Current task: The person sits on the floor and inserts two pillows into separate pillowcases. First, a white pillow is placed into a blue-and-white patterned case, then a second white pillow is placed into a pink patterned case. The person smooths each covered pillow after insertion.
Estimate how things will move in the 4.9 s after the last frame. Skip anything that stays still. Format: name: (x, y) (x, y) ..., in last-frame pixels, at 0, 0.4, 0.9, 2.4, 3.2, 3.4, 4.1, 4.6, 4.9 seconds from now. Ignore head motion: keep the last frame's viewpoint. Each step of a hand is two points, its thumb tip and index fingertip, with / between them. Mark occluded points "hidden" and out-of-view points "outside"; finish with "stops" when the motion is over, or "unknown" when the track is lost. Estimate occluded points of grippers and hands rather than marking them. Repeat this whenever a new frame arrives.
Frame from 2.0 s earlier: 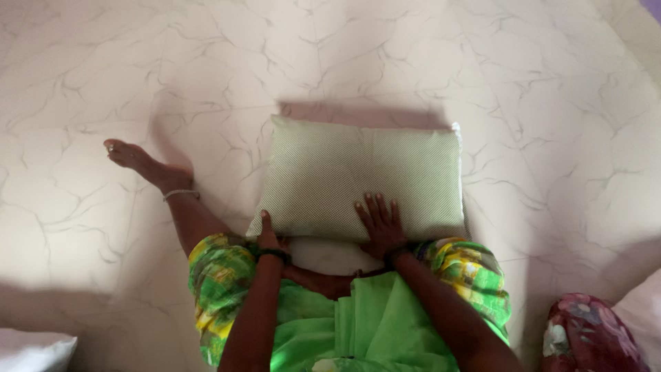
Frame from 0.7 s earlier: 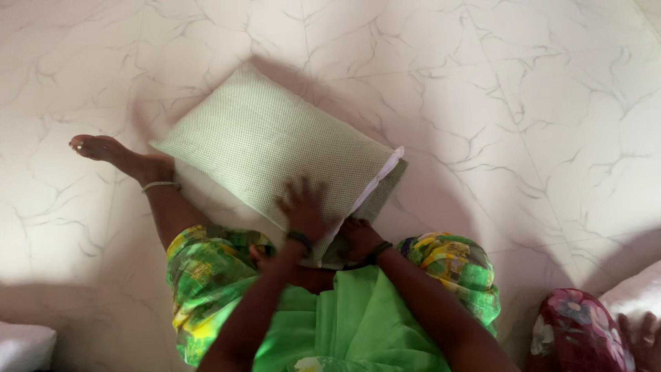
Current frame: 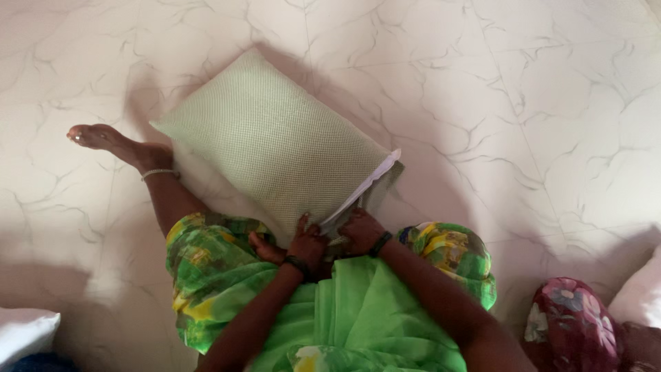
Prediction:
green checked pillow: (277, 150) (277, 147) (290, 152) (314, 148) (349, 160) (352, 160) (354, 160) (340, 171) (340, 174)
left hand: (330, 253)/(325, 239) (305, 249)/(301, 239) (372, 209)/(372, 192) (286, 224)/(288, 220) (278, 212)/(264, 201) (279, 214)/(263, 202) (282, 214)/(267, 204) (335, 158)/(323, 134) (332, 160)/(321, 138)
right hand: (344, 248)/(348, 236) (395, 185)/(384, 177) (390, 218)/(391, 213) (327, 223)/(309, 202) (434, 181)/(436, 179) (320, 191)/(320, 171) (394, 130)/(412, 113) (379, 160)/(394, 138) (374, 157)/(389, 135)

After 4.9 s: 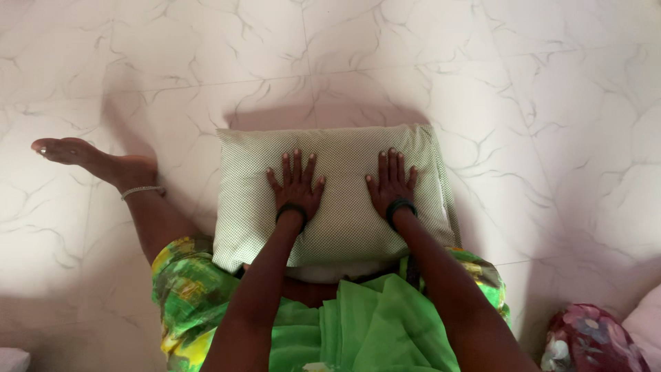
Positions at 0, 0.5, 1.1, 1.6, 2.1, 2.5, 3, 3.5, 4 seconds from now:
green checked pillow: (333, 194) (331, 203) (329, 209) (332, 209) (332, 207) (324, 191) (457, 165) (537, 198) (532, 195)
left hand: (323, 180)/(311, 156) (322, 187)/(310, 162) (317, 211)/(301, 184) (316, 224)/(300, 197) (316, 219)/(301, 194) (302, 206)/(292, 182) (159, 247)/(135, 231) (92, 352)/(54, 371) outside/(39, 364)
right hand: (368, 176)/(384, 152) (368, 183)/(383, 157) (378, 206)/(393, 180) (386, 213)/(402, 188) (324, 218)/(325, 191) (291, 210)/(302, 179) (427, 163)/(444, 139) (551, 205)/(587, 194) (547, 213)/(600, 212)

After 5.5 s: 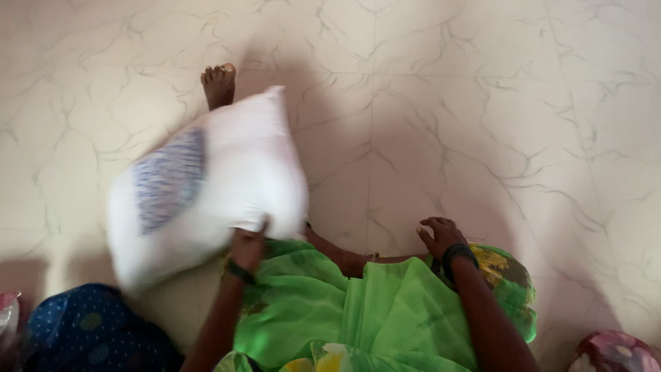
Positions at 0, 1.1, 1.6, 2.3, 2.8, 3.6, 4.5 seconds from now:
white pillow: (212, 188) (406, 186) (467, 182) (531, 208) stops
blue-and-white patterned pillowcase: (170, 181) (409, 155) (320, 166) (409, 224) (386, 209) (383, 179) (415, 191)
left hand: (268, 221)/(259, 230) (396, 192)/(400, 167) (309, 152)/(309, 163) (401, 222)/(404, 225) (335, 176)/(344, 178) (354, 180)/(363, 173) (338, 178)/(338, 180)
right hand: (419, 230)/(423, 221) (481, 204)/(480, 193) (552, 204)/(549, 188) (416, 219)/(413, 209) (436, 264)/(430, 256) (407, 236)/(406, 224) (503, 177)/(492, 182)

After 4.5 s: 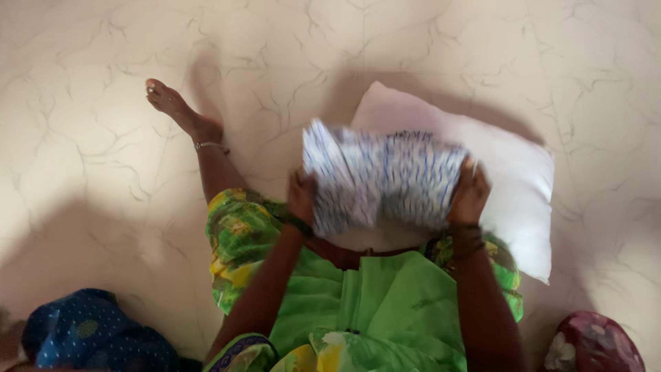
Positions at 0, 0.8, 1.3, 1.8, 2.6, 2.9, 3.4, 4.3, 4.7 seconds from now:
white pillow: (460, 170) (460, 170) (460, 170) (460, 170) (460, 170) (460, 170) (460, 170) (470, 176) (509, 174)
blue-and-white patterned pillowcase: (382, 181) (387, 204) (369, 206) (415, 204) (430, 223) (394, 213) (190, 171) (286, 174) (291, 177)
left hand: (312, 172)/(312, 174) (359, 212)/(344, 202) (317, 164)/(316, 149) (354, 215)/(366, 201) (389, 212)/(391, 177) (286, 164)/(301, 153) (122, 75)/(120, 65) (342, 215)/(334, 194) (368, 213)/(357, 192)
right hand: (468, 165)/(458, 170) (416, 259)/(418, 252) (436, 257)/(443, 235) (486, 204)/(494, 202) (507, 242)/(511, 237) (507, 246)/(503, 230) (334, 261)/(324, 256) (448, 207)/(449, 176) (538, 184)/(541, 167)

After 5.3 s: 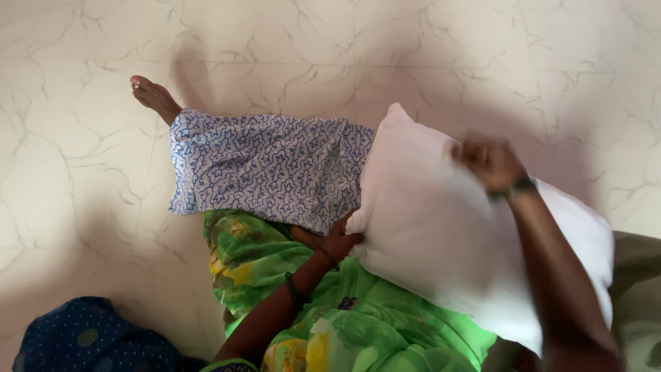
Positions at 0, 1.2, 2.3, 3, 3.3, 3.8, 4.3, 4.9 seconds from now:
white pillow: (480, 232) (504, 253) (494, 256) (476, 240) (479, 239) (481, 243) (492, 255) (496, 253)
blue-and-white patterned pillowcase: (268, 170) (269, 166) (271, 164) (269, 166) (268, 177) (282, 197) (336, 170) (351, 182)
left hand: (361, 240)/(365, 212) (326, 209)/(324, 200) (321, 189)/(316, 187) (339, 195)/(337, 194) (339, 225)/(343, 213) (374, 239)/(384, 226) (333, 257)/(327, 250) (382, 256)/(377, 248)
right hand: (457, 154)/(457, 147) (433, 201)/(446, 170) (406, 212)/(410, 178) (372, 245)/(351, 224) (370, 231)/(352, 213) (364, 233)/(354, 208) (408, 191)/(409, 176) (409, 228)/(420, 188)

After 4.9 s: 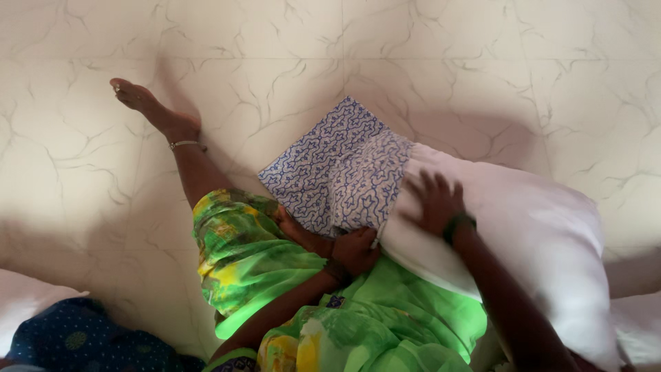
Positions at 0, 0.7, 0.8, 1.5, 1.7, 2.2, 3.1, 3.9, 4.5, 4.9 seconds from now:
white pillow: (491, 238) (459, 245) (464, 242) (452, 247) (449, 248) (458, 252) (434, 245) (430, 250) (441, 239) (455, 229)
blue-and-white patterned pillowcase: (341, 174) (339, 142) (339, 141) (336, 153) (345, 143) (350, 143) (341, 135) (357, 156) (360, 152) (363, 159)
left hand: (378, 247)/(372, 239) (339, 187)/(331, 183) (348, 195)/(342, 187) (369, 256)/(361, 254) (346, 220)/(335, 223) (351, 213)/(353, 195) (375, 142)/(375, 127) (348, 216)/(347, 205) (349, 222)/(343, 218) (390, 234)/(381, 233)
right hand: (404, 218)/(412, 178) (407, 189)/(408, 149) (403, 190)/(405, 151) (401, 174)/(432, 142) (412, 179)/(430, 175) (359, 241)/(357, 216) (411, 198)/(431, 204) (431, 196)/(433, 186) (355, 257)/(358, 214) (406, 210)/(400, 183)

